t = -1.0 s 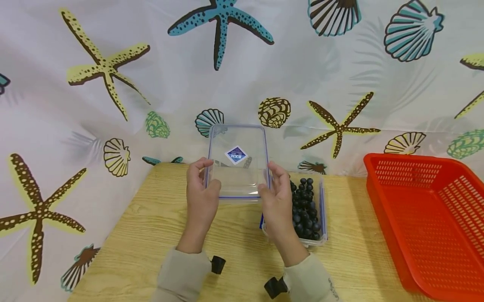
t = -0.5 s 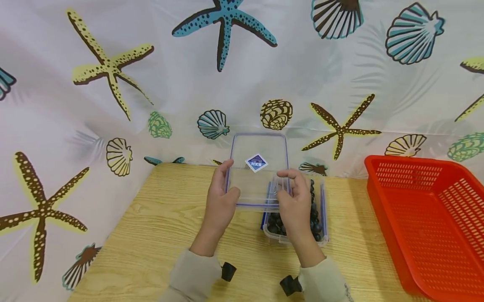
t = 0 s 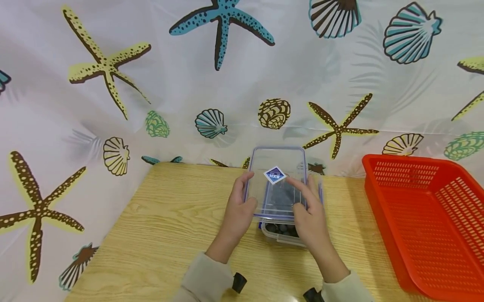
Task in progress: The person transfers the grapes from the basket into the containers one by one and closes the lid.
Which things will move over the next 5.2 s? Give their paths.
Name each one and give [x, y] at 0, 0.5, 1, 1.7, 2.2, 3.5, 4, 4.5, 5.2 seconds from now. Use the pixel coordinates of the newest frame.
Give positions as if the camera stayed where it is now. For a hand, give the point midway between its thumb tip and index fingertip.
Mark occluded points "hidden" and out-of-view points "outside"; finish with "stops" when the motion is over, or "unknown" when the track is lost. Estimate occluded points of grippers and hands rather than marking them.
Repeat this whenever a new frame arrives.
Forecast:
clear plastic lid with blue rim and diamond label: [277, 182] [291, 194] [295, 198] [295, 202] stops
left hand: [240, 182] [252, 191] [257, 194] [256, 194] [256, 195] stops
right hand: [274, 188] [285, 197] [291, 201] [293, 203] [293, 203] [300, 198] [304, 196] stops

